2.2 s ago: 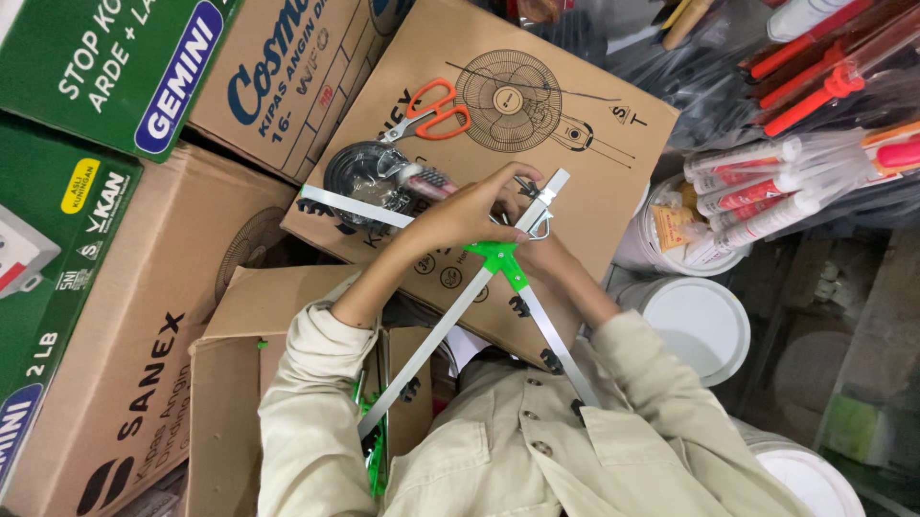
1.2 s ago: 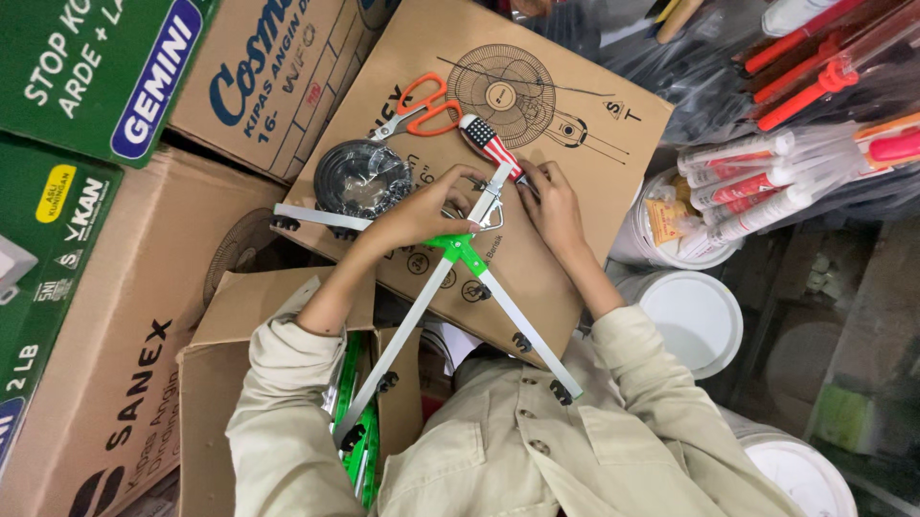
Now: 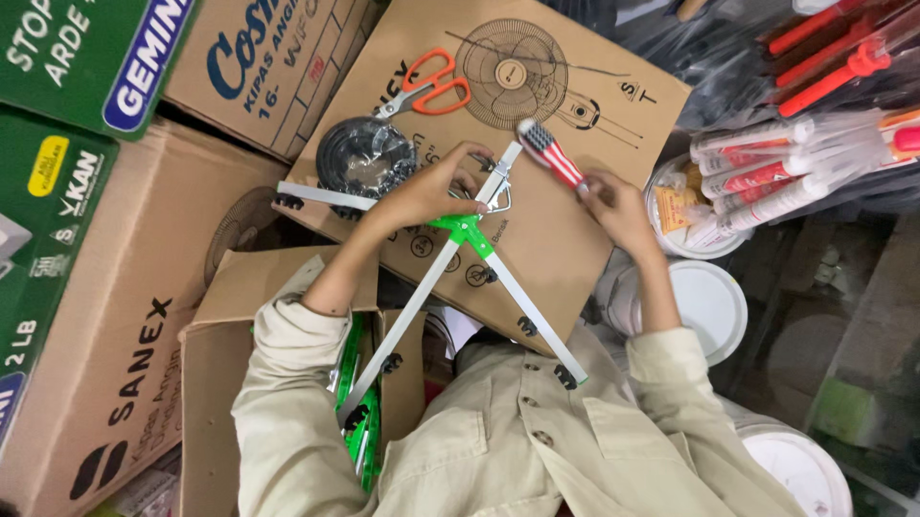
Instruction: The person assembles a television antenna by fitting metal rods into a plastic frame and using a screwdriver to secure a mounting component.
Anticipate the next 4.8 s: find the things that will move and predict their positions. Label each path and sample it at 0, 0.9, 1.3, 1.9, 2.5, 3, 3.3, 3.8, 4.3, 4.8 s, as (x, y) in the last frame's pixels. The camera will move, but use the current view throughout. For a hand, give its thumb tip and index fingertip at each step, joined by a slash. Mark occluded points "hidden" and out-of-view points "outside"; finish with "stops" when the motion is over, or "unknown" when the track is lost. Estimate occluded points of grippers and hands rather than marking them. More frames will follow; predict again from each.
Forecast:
aluminium antenna frame with green connector and clamp: (463, 230) (468, 211) (525, 219) (515, 239) (501, 237) (507, 231) (505, 221) (523, 238) stops
screwdriver with American flag handle: (555, 157) (561, 243) (488, 284) (361, 269) (323, 306) stops
left hand: (484, 215)/(489, 159) (413, 321)/(423, 257) (400, 408)/(403, 339) (397, 446)/(399, 385) (383, 468)/(380, 420) (515, 252)/(490, 208) (532, 199)/(506, 185) (545, 222)/(527, 198) (545, 215)/(532, 170) (544, 213)/(532, 181)
right hand: (585, 196)/(586, 175) (584, 293)/(589, 264) (540, 328)/(533, 294) (401, 265)/(374, 260) (547, 229)/(540, 199) (555, 186)/(556, 151) (555, 177)/(553, 151) (574, 166)/(566, 151) (572, 159)/(566, 141) (588, 129)/(540, 138)

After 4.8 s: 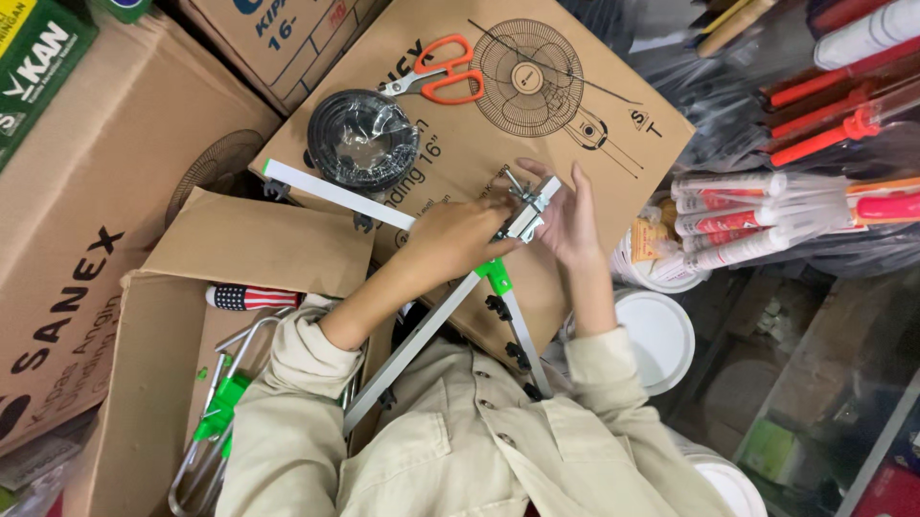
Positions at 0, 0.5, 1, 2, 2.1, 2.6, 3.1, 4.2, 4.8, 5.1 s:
left hand: (516, 247)/(508, 211) (516, 253)/(513, 216) (518, 257)/(511, 223) (515, 233)/(517, 213) (512, 234)/(514, 207) (503, 230)/(508, 200) (506, 228)/(505, 205) (513, 238)/(512, 207) (510, 254)/(491, 197) (501, 255)/(484, 224)
right hand: (573, 168)/(523, 166) (539, 180)/(498, 170) (540, 203)/(526, 205) (528, 176)/(511, 190) (537, 177)/(511, 195) (524, 193)/(497, 190) (534, 180)/(505, 185) (533, 213)/(505, 189) (530, 213)/(513, 208) (520, 206)/(511, 205)

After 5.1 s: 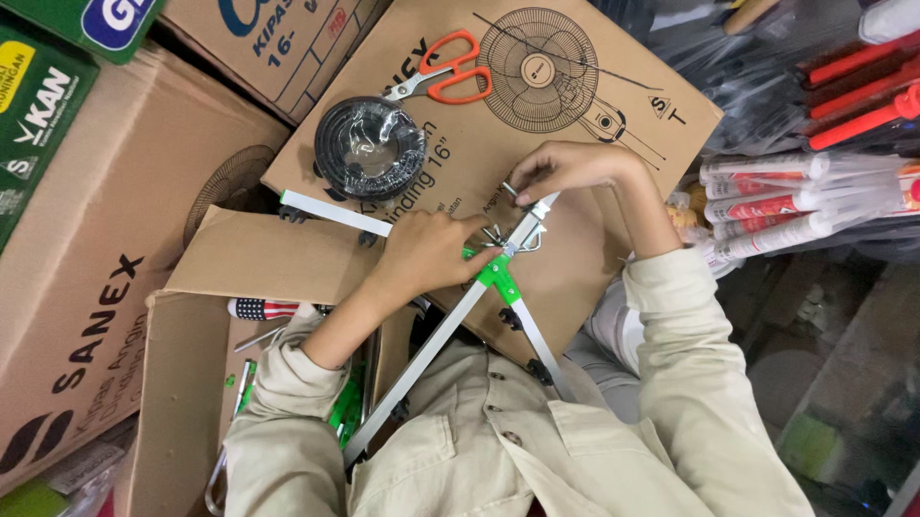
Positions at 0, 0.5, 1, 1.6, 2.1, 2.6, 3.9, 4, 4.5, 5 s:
left hand: (501, 257)/(485, 224) (497, 256)/(495, 229) (499, 255)/(494, 231) (498, 253)/(489, 232) (496, 254)/(492, 229) (495, 252)/(486, 233) (487, 246)/(473, 244) stops
right hand: (524, 203)/(515, 201) (524, 207)/(513, 182) (520, 209)/(514, 185) (528, 192)/(539, 203) (522, 209)/(550, 190) (518, 209)/(545, 195) (543, 212)/(540, 180) (547, 213)/(541, 177) (546, 193)/(527, 168) (516, 208)/(510, 168)

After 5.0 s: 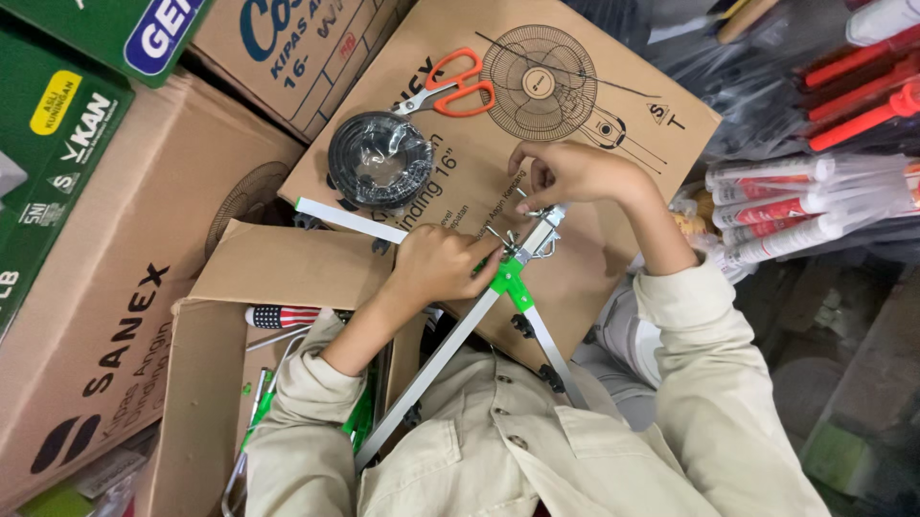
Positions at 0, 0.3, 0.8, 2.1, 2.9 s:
aluminium antenna frame with green connector and clamp: (507, 277) (507, 277) (506, 280) (549, 262) (543, 340)
left hand: (497, 251)/(486, 251) (496, 253)/(486, 250) (495, 256)/(485, 251) (433, 424)/(427, 375) outside/(328, 470)
right hand: (522, 214)/(515, 176) (525, 220)/(525, 181) (543, 229)/(535, 182) (578, 240)/(591, 200) (455, 366)/(464, 343)

